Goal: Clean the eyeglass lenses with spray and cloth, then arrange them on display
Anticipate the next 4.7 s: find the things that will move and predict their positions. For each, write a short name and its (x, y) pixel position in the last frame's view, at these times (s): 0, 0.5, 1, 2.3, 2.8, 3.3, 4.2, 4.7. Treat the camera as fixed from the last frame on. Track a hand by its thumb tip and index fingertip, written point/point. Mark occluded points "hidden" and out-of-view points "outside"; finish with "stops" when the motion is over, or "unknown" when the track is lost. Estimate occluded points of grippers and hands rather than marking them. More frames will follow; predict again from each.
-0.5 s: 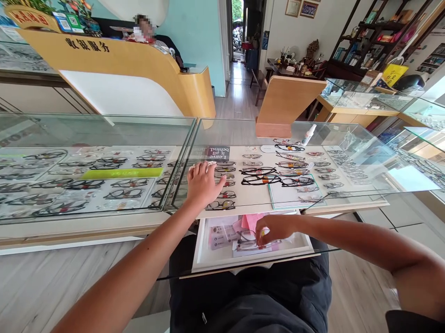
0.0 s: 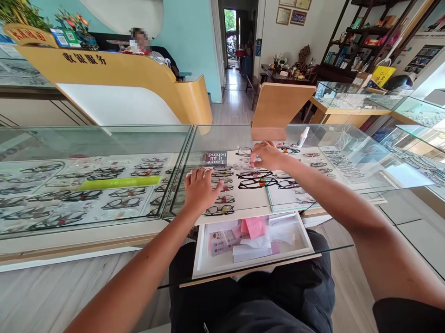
thin wire-framed eyeglasses: hidden hidden hidden hidden hidden (246, 208) (247, 148) (248, 147)
right hand: (254, 165)/(253, 166) (252, 163)/(252, 166) (243, 150)/(245, 154) unknown

